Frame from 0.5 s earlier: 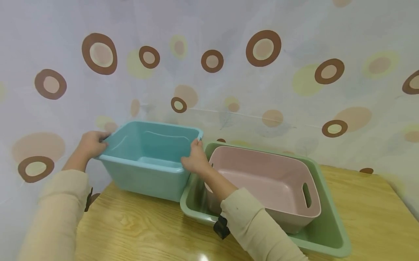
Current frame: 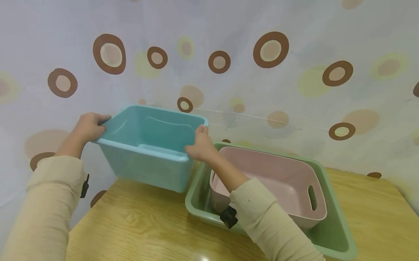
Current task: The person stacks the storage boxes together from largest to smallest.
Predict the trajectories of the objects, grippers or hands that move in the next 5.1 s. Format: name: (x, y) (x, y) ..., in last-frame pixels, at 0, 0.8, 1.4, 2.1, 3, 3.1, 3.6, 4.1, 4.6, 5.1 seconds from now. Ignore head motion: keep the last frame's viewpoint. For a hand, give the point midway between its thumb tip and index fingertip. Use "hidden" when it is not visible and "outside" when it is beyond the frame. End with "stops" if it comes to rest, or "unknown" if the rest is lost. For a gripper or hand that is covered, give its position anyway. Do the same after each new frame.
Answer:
light blue plastic storage box: (152, 149) (165, 136) (188, 136) (203, 136) (220, 137) (223, 138) (238, 141) (254, 147) (267, 152) (275, 155)
left hand: (116, 121) (127, 107) (149, 106) (163, 107) (178, 107) (180, 107) (193, 109) (208, 112) (219, 116) (226, 120)
right hand: (201, 135) (217, 121) (240, 121) (255, 127) (277, 131) (279, 132) (293, 126) (310, 132) (324, 137) (332, 140)

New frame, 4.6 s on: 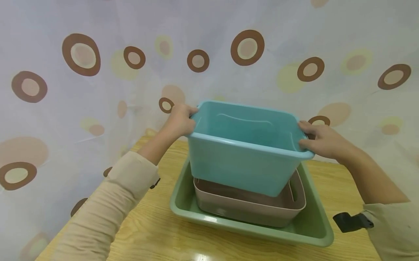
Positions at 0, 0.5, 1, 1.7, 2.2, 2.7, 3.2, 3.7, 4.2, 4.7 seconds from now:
light blue plastic storage box: (247, 148) (255, 151) (255, 157) (254, 162) (254, 164) (253, 166) (252, 167) stops
left hand: (199, 115) (205, 118) (208, 127) (208, 136) (208, 141) (209, 145) (209, 149) (209, 152) (209, 155) (210, 156)
right hand: (299, 131) (306, 134) (307, 141) (303, 149) (301, 153) (300, 157) (299, 161) (297, 164) stops

